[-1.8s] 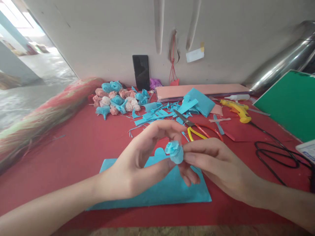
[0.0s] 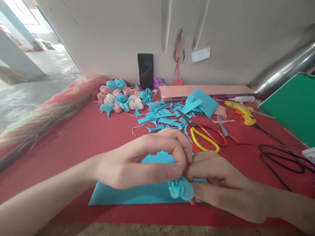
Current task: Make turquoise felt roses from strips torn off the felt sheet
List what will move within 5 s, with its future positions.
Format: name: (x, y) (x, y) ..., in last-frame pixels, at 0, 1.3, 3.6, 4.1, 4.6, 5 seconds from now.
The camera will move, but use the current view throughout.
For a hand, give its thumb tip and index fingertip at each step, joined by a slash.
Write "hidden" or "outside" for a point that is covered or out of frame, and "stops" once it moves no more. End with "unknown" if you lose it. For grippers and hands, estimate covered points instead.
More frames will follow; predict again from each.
turquoise felt rose on a wire stem: (181, 188) (182, 165) (177, 157) (183, 155) stops
left hand: (180, 173)/(175, 184) (169, 151)/(171, 163) unknown
right hand: (184, 183)/(205, 210) (185, 166)/(198, 191) (189, 161)/(195, 188) (191, 160)/(200, 187) (192, 158)/(199, 185) (191, 158)/(197, 184)

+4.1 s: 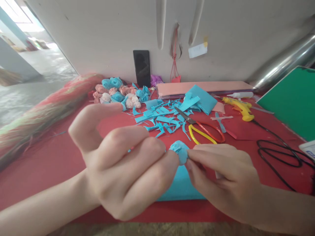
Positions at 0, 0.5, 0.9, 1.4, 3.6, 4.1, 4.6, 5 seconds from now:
turquoise felt rose on a wire stem: (179, 153) (178, 151) (178, 151) (181, 150) (183, 150) (178, 148) (178, 183) (174, 193)
right hand: (187, 158)/(197, 185) (188, 156)/(196, 183) (188, 156)/(194, 181) (188, 153)/(200, 183) (186, 156)/(206, 189) (184, 162)/(200, 190) (187, 185)/(203, 211) (183, 196)/(197, 220)

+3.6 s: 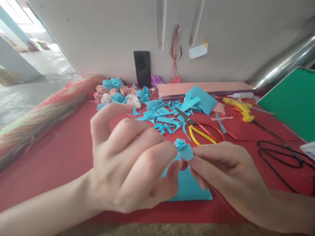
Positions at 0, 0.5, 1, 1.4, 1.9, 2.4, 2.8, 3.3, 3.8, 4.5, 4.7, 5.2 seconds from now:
turquoise felt rose on a wire stem: (183, 150) (179, 149) (178, 183) (174, 193) (171, 190) (170, 187) (169, 180) (170, 182) (167, 190) (164, 205) (164, 206) (164, 210)
right hand: (186, 156)/(207, 189) (184, 162)/(200, 191) (187, 185)/(203, 211) (183, 196)/(197, 220) (180, 190)/(195, 213) (179, 186)/(193, 207) (177, 182)/(193, 202) (177, 183)/(192, 199) (177, 195)/(192, 213) (177, 205)/(202, 227) (176, 204)/(189, 228) (178, 198)/(175, 223)

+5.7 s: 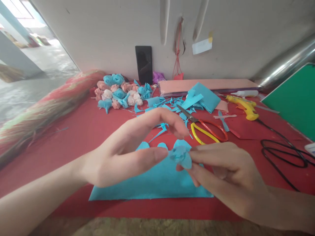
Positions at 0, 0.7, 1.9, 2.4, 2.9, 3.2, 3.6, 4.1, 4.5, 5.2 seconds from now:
turquoise felt rose on a wire stem: (180, 157) (184, 153) (188, 145) (189, 152) (187, 153) (186, 156) (186, 162) (184, 165) (181, 166) (190, 160)
left hand: (171, 147)/(188, 138) (186, 161)/(204, 143) (188, 157)/(210, 146) (188, 157)/(213, 147) (189, 161)/(213, 151) (188, 158)/(211, 151) (193, 168)/(219, 155) (185, 173)/(210, 154) (179, 172)/(202, 153) (196, 183)/(206, 141)
right hand: (184, 163)/(200, 193) (183, 161)/(193, 190) (183, 157)/(182, 181) (184, 166)/(184, 195) (184, 167)/(178, 185) (176, 168)/(173, 187) (175, 174)/(167, 181) (182, 169)/(188, 201) (185, 166)/(190, 200) (185, 171)/(198, 202)

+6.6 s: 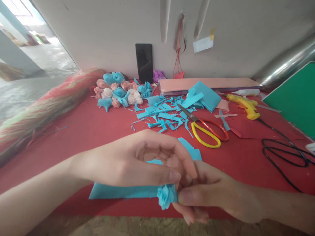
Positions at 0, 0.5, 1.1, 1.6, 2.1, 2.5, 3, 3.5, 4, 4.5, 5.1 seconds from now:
turquoise felt rose on a wire stem: (167, 195) (169, 199) (189, 198) (196, 200) (196, 196) (194, 187) (182, 162) (176, 157) (172, 165) (171, 170) (172, 171)
left hand: (185, 178)/(197, 186) (185, 185)/(198, 195) (186, 173)/(210, 180) (192, 177)/(200, 181) (196, 202)/(192, 189) (193, 214)/(196, 185) (180, 170)/(187, 160) (178, 157)/(179, 156) (176, 159)/(180, 163) (170, 169)/(180, 171) (172, 168)/(181, 172)
right hand: (172, 199)/(193, 222) (178, 205)/(198, 223) (194, 195)/(190, 214) (201, 179)/(181, 182) unknown

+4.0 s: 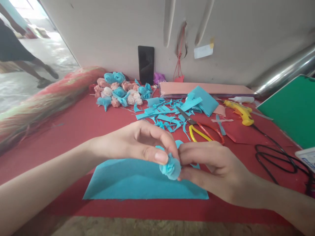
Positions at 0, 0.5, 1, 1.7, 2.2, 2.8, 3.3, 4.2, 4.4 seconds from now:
turquoise felt rose on a wire stem: (170, 167) (170, 172) (170, 172) (173, 161) (179, 145) (208, 158) (185, 154) (166, 147) (165, 147)
left hand: (175, 160)/(179, 165) (169, 170)/(179, 172) (171, 169)/(179, 173) (175, 160)/(182, 163) (177, 135)/(183, 138) (172, 132)/(186, 143) (142, 138)/(148, 141) (133, 150)/(138, 151) (132, 150)/(138, 152)
right hand: (171, 172)/(177, 184) (172, 177)/(181, 193) (175, 172)/(180, 195) (181, 156)/(179, 164) (184, 142)/(181, 145) (199, 144)/(193, 156) (184, 146)/(180, 153) (172, 143)/(166, 145) (172, 144)/(167, 147)

